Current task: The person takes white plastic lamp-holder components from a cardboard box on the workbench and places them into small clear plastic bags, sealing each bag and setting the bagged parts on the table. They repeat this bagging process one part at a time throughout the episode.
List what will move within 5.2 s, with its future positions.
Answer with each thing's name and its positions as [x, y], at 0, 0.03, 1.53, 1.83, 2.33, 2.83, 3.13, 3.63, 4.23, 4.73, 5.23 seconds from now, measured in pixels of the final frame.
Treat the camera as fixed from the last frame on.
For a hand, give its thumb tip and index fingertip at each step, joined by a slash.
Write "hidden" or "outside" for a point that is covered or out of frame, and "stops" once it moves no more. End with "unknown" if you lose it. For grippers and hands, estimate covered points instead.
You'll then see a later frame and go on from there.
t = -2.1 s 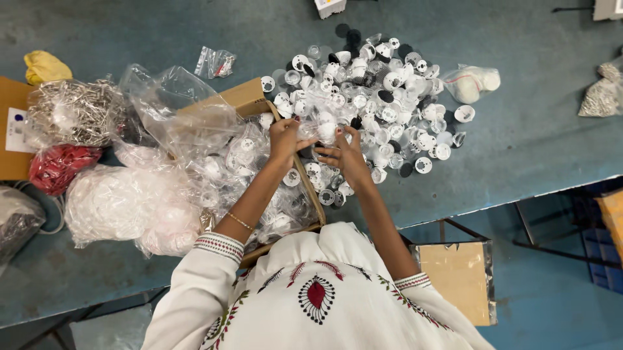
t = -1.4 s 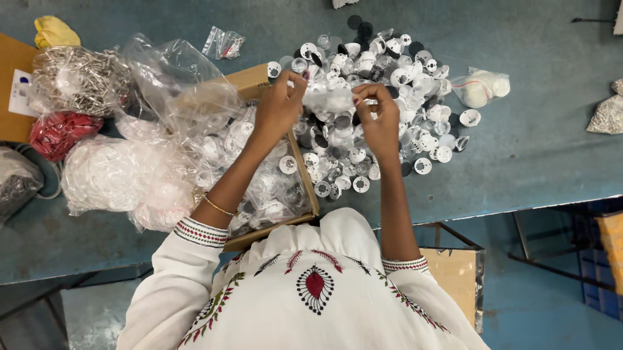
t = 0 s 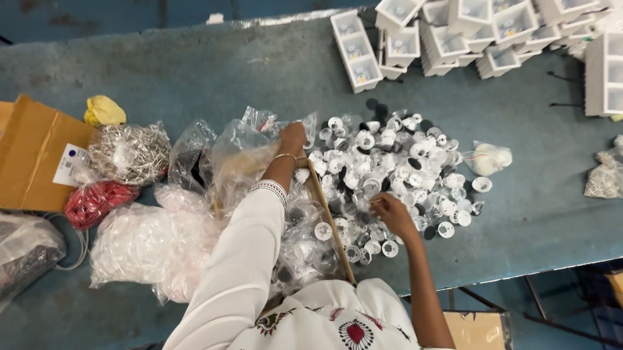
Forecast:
small clear plastic bag: [308, 129] [308, 127] [356, 172] [313, 180] hidden hidden hidden hidden hidden hidden hidden
small clear plastic bag: hidden hidden hidden hidden [305, 253] [301, 251] [294, 258] [296, 266] [297, 272] [304, 252] [360, 225]
left hand: [305, 130]/[303, 124] [305, 128]/[303, 122] [366, 158]/[363, 144] [315, 173]/[315, 169] [277, 248]/[277, 240] [291, 246]/[290, 242] [291, 246]/[294, 247] [302, 255]/[296, 252] [302, 257]/[297, 259] [288, 247]/[282, 244] [343, 216]/[336, 216]
right hand: [371, 202]/[369, 200] [373, 203]/[371, 201] [375, 175]/[376, 173] [334, 212]/[332, 201] [320, 223]/[317, 222] [310, 232]/[305, 227] [304, 232]/[302, 227] [299, 243]/[300, 243] [306, 248]/[309, 253] [324, 245]/[332, 246] [364, 214]/[336, 215]

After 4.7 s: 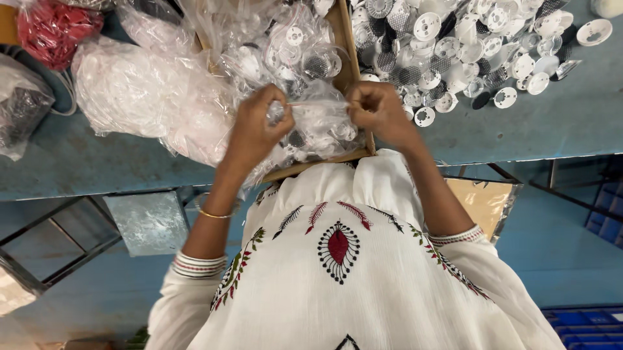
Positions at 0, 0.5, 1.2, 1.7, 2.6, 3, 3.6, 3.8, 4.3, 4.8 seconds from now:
small clear plastic bag: [319, 122] [403, 93] [411, 34] [412, 21] [241, 81] hidden hidden hidden hidden hidden
small clear plastic bag: hidden hidden hidden hidden [298, 137] [304, 133] [313, 135] [315, 139] [307, 149] [309, 136]
left hand: [299, 115]/[290, 111] [384, 82]/[372, 80] [387, 25]/[378, 9] [355, 20]/[349, 8] [229, 85]/[223, 81] [275, 114]/[276, 89] [301, 131]/[304, 122] [304, 132]/[304, 127] [306, 139]/[310, 141] [281, 127]/[280, 123]
right hand: [347, 114]/[356, 116] [408, 73]/[367, 72] [449, 39]/[441, 37] [459, 8]/[462, 2] [318, 137]/[300, 105] [324, 106]/[315, 104] [328, 107]/[320, 107] [326, 105]/[334, 96] [319, 129]/[317, 139] [349, 141]/[351, 149]

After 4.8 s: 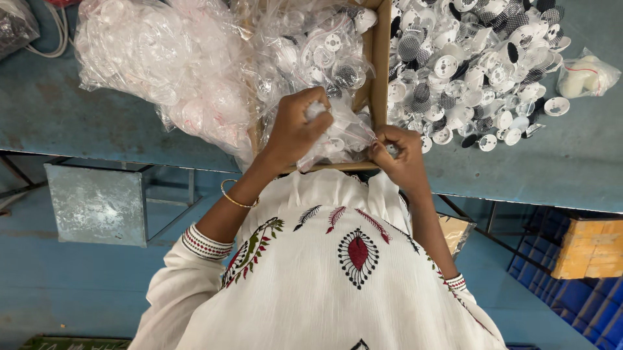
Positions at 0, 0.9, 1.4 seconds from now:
small clear plastic bag: [339, 134] [459, 57] [458, 50]
left hand: [328, 116]/[326, 114] [476, 3]/[452, 21] [455, 12]/[451, 5]
right hand: [380, 145]/[379, 153] [483, 72]/[471, 64] [485, 45]/[476, 53]

